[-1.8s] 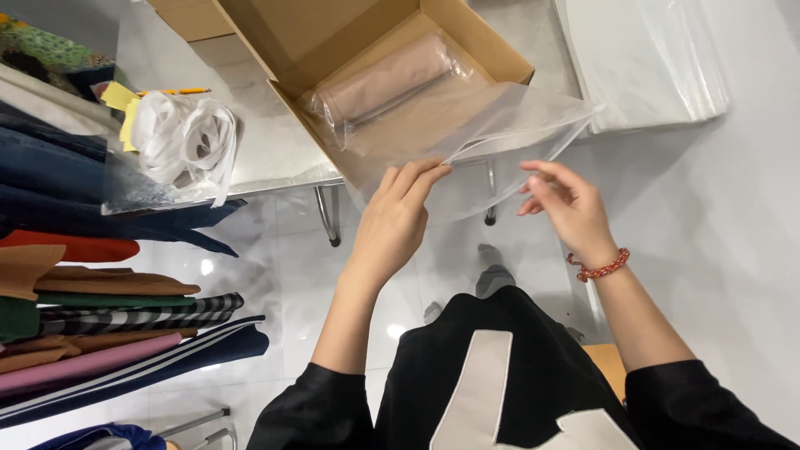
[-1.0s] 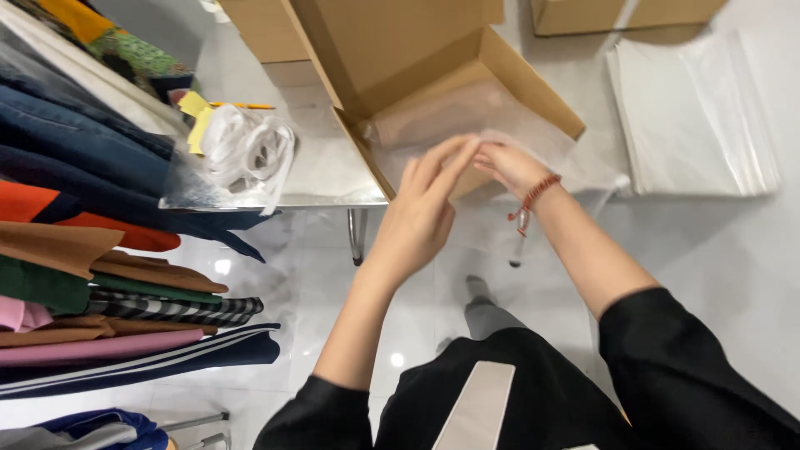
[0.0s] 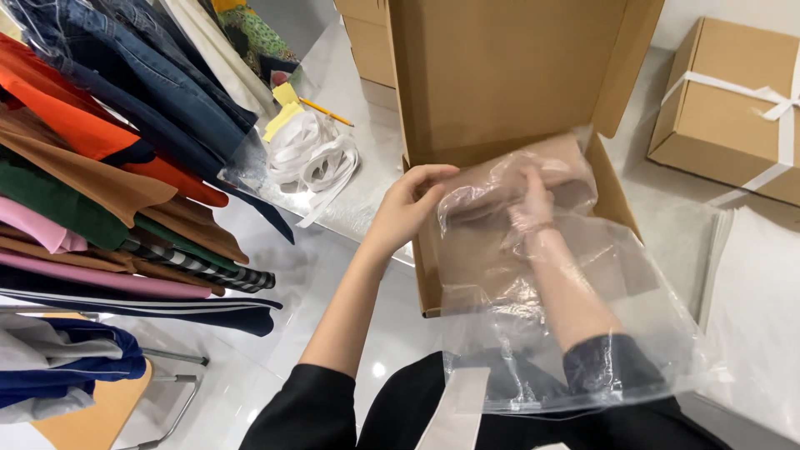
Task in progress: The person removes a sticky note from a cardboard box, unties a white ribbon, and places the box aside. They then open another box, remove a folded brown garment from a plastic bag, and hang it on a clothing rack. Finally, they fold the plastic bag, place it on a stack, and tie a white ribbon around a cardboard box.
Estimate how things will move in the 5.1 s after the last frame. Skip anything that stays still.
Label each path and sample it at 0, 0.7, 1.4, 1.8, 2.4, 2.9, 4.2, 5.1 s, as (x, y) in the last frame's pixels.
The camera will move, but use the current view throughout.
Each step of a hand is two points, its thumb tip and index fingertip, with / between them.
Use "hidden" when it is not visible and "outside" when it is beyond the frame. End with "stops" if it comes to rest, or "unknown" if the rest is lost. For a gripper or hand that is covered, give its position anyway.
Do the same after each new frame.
clear plastic zip bag: (556, 281) (617, 252) (547, 157) (526, 170) (522, 178) outside stops
brown garment: (519, 185) (538, 178) (647, 221) (760, 278) (698, 304) (584, 326) (314, 348) (342, 385)
left hand: (442, 190)/(457, 170) (490, 129)/(486, 127) (398, 92)/(396, 96) (406, 107)/(404, 110) (422, 148)/(399, 114) (537, 303)/(553, 294) (298, 301)/(337, 292) (330, 359)/(335, 331)
right hand: (512, 165)/(524, 189) (539, 186)/(531, 176) (681, 205)/(654, 206) outside/(794, 257) (754, 250)/(717, 256) (650, 277)/(608, 266) (342, 341)/(340, 331) (369, 339)/(360, 345)

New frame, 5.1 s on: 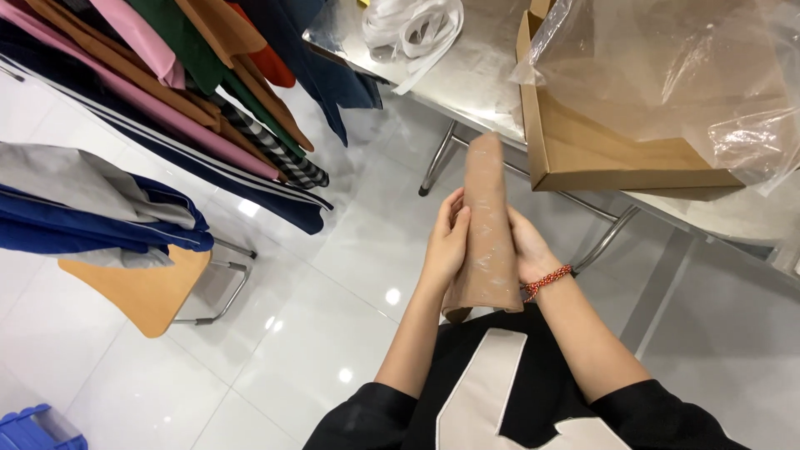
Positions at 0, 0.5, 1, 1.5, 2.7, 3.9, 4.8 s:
brown garment: (485, 225) (472, 223) (468, 229) (474, 226) (442, 225) (197, 139) outside
left hand: (466, 205)/(463, 185) (467, 200)/(459, 192) (457, 214)/(446, 196) (458, 216)/(448, 203) (412, 203)/(415, 208) (106, 165)/(124, 167) outside
right hand: (491, 201)/(475, 210) (492, 220)/(485, 226) (478, 212)/(468, 215) (492, 207)/(467, 214) (466, 214)/(449, 195) (214, 81)/(201, 84) outside

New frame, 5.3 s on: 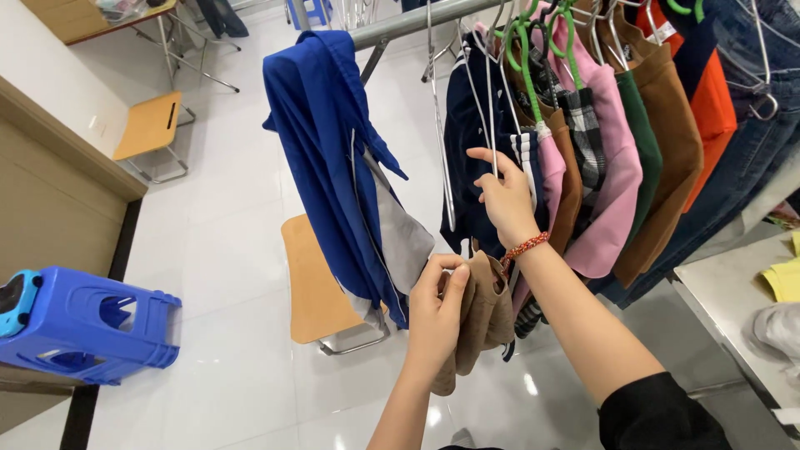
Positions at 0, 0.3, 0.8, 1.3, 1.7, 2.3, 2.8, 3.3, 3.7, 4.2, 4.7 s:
brown garment: (478, 312) (488, 340) (559, 410) outside outside outside outside outside outside (594, 424) (624, 406)
white wire hanger: (488, 106) (524, 145) (629, 320) (736, 415) outside (717, 448) (737, 445) outside (689, 447) (625, 391) (581, 292)
left hand: (462, 263)/(467, 270) (490, 292)/(493, 295) (617, 388)/(623, 389) outside outside outside outside outside outside/(588, 442) (532, 404)/(543, 403) (516, 267)/(504, 235)
right hand: (483, 184)/(470, 153) (521, 212)/(502, 199) outside/(654, 429) outside/(788, 429) outside (766, 433)/outside outside outside outside outside (722, 445)/(674, 408)

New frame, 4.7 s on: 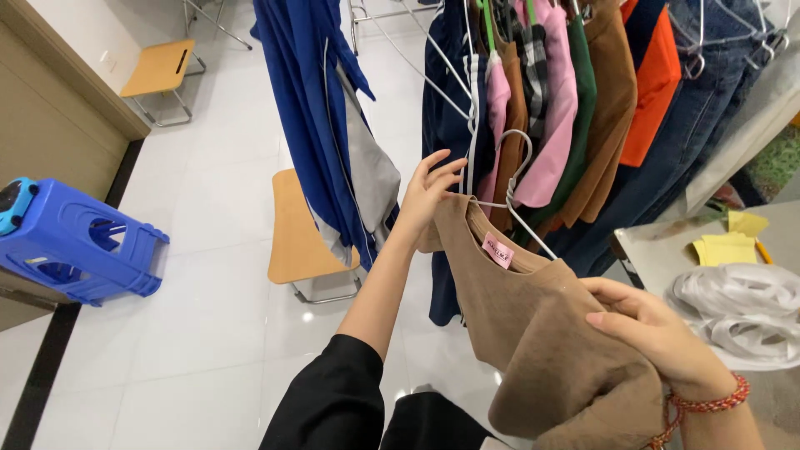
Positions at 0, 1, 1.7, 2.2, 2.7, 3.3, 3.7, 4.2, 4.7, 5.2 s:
brown garment: (544, 331) (441, 127) (454, 137) (456, 203) stops
white wire hanger: (510, 210) (443, 15) (451, 38) hidden hidden hidden hidden hidden hidden hidden
left hand: (452, 173)/(449, 151) (415, 127)/(424, 127) (477, 228)/(484, 227) (659, 430)/(659, 432) outside outside outside outside outside outside
right hand: (586, 317)/(561, 296) (442, 80)/(440, 51) (488, 211)/(498, 210) outside outside outside outside outside outside outside

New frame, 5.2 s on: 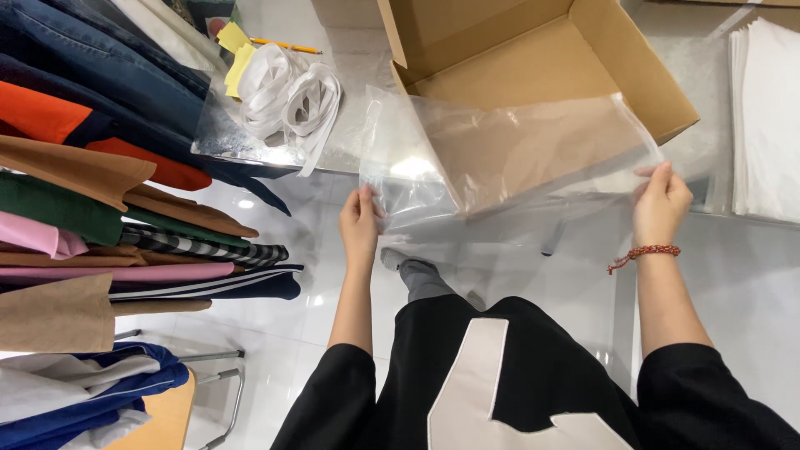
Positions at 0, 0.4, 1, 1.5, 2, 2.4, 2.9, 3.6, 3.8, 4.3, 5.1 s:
clear plastic zip bag: (506, 175) (502, 188) (507, 175) (513, 178) (501, 188) (519, 189) (499, 226) (482, 228) (484, 200) (510, 161) (491, 169)
left hand: (365, 187)/(380, 199) (354, 216)/(357, 226) (349, 179)/(359, 189) (356, 150)/(367, 156) (335, 172)/(342, 174) (330, 182)/(309, 174) (502, 138)/(498, 135) (487, 128)/(493, 140) (419, 102)/(431, 110) (362, 83)/(374, 97) (416, 214)/(423, 203)
right hand: (669, 164)/(637, 175) (655, 189)/(648, 188) (666, 160)/(649, 175) (664, 138)/(641, 153) (652, 137)/(652, 133) (626, 109)/(613, 124) (520, 147)/(512, 154) (508, 137)/(512, 153) (529, 162)/(533, 164) (678, 106)/(670, 124) (621, 86)/(635, 71)

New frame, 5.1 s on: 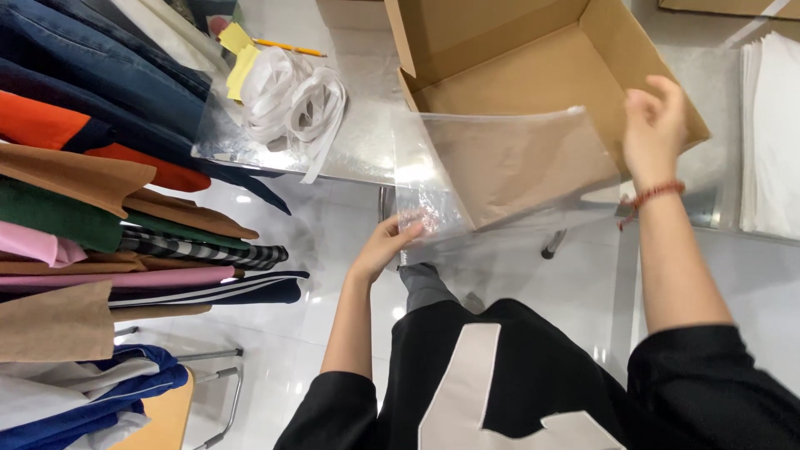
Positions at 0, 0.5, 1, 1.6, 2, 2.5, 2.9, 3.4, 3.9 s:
clear plastic zip bag: (500, 181) (500, 201) (512, 218) (537, 182) (539, 158) (490, 139) (477, 163) (469, 154) (468, 158)
left hand: (422, 224)/(427, 211) (429, 237)/(431, 230) (428, 244)/(432, 219) (391, 162)/(403, 152) (373, 121)/(373, 124) (355, 93)/(363, 107) (364, 125)/(365, 128) (365, 136)/(369, 144) (366, 199)/(373, 201)
right hand: (632, 96)/(647, 82) (587, 214)/(596, 197) (630, 225)/(630, 220) (696, 138)/(692, 134) (755, 71)/(735, 96) (583, 88)/(604, 36) (535, 107)/(553, 75) (547, 103)/(558, 80) (565, 141)/(566, 133)

